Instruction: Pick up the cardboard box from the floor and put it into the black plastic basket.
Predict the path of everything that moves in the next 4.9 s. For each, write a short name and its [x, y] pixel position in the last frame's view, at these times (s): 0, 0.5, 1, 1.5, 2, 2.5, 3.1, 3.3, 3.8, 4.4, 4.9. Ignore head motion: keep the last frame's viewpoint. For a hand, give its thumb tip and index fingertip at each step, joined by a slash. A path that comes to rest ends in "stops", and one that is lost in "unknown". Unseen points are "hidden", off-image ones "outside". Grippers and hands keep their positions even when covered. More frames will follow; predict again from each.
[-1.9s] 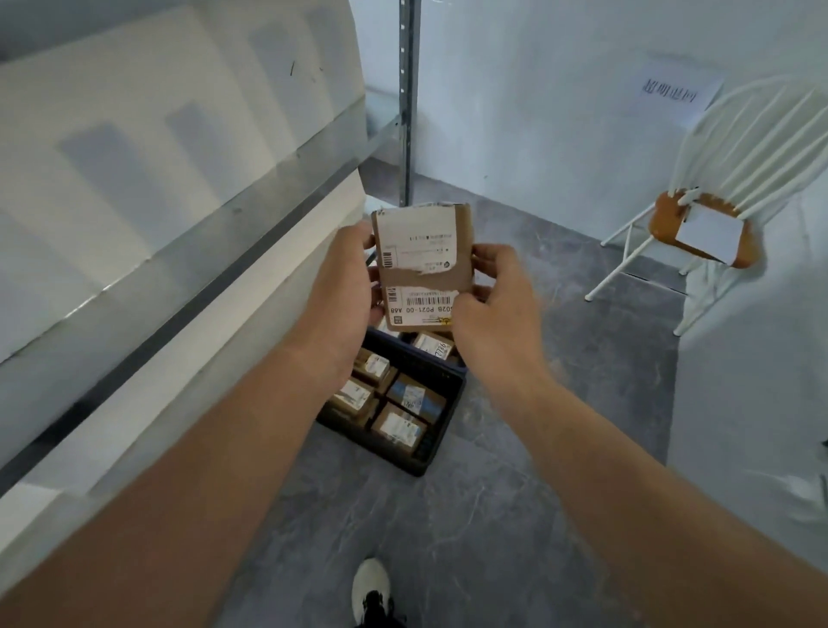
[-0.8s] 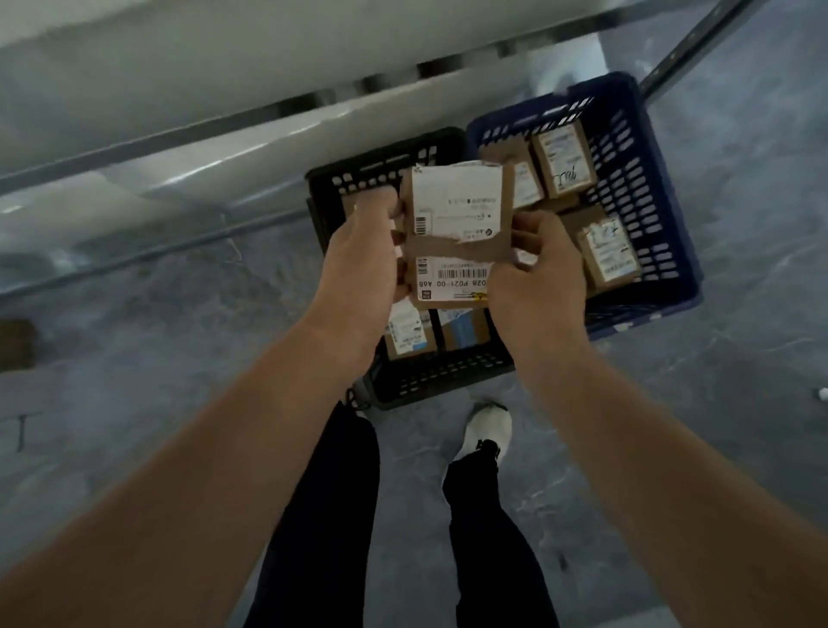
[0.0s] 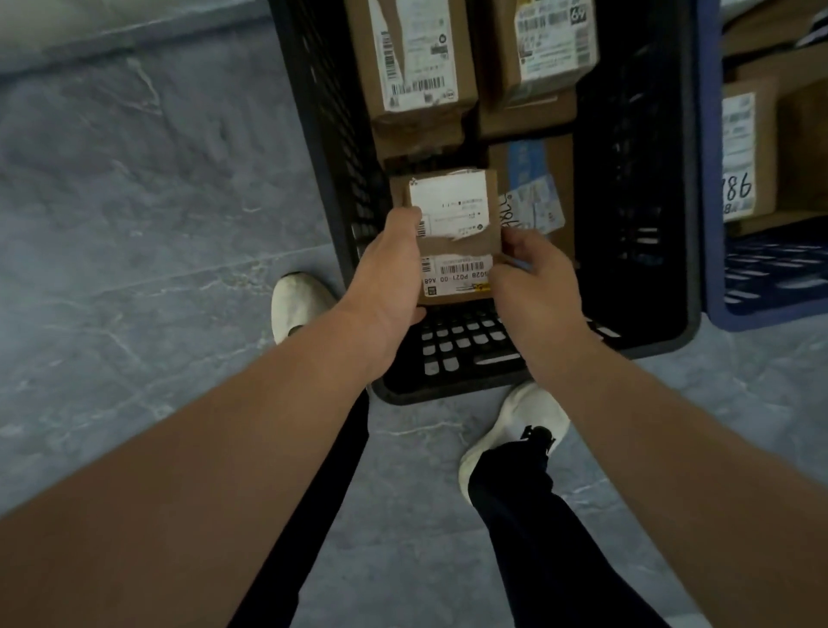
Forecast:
left hand: [416, 209]/[446, 226] [408, 212]/[448, 215] outside unknown
right hand: [494, 276]/[483, 240] [491, 244]/[482, 229] outside/[446, 66] unknown

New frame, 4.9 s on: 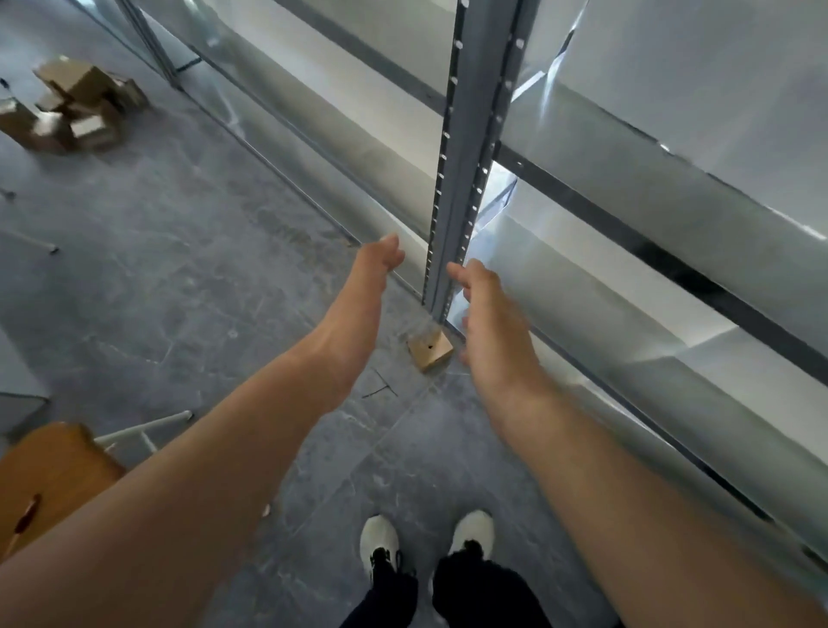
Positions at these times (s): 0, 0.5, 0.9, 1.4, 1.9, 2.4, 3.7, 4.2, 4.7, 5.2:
cardboard box with label marked 7917: [430, 348] [430, 348] [430, 348] [430, 348] [426, 351] [424, 335] outside hidden hidden hidden
left hand: [396, 233]/[415, 241] [407, 267]/[418, 276] [411, 300]/[418, 311] [425, 316]/[428, 327] [422, 317]/[424, 331] [404, 299]/[412, 315] outside unknown
right hand: [471, 257]/[451, 251] [439, 286]/[432, 289] [427, 325]/[418, 332] [442, 345]/[432, 346] [443, 343]/[437, 346] [448, 324]/[433, 326] unknown

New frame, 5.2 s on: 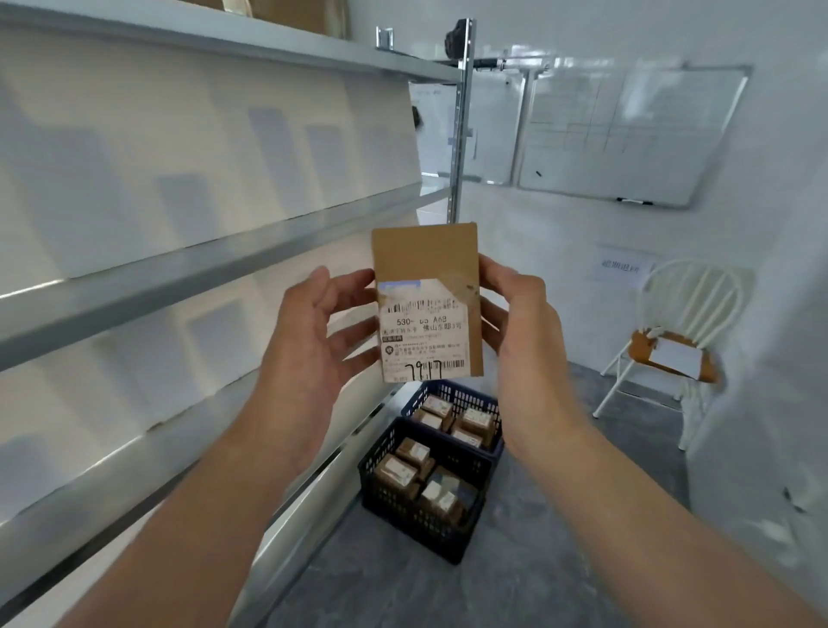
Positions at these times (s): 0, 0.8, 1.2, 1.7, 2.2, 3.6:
cardboard box with label marked 7917: [428, 303] [500, 256] [476, 263] [444, 279] [448, 293] [452, 464]
left hand: [318, 274]/[382, 278] [460, 239]/[481, 246] [443, 257]/[453, 261] [416, 275]/[426, 279] [432, 292]/[432, 293] [442, 459]/[446, 464]
right hand: [503, 269]/[454, 295] [536, 241]/[520, 236] [496, 246]/[482, 245] [459, 262]/[449, 268] [453, 276]/[443, 288] [454, 454]/[449, 459]

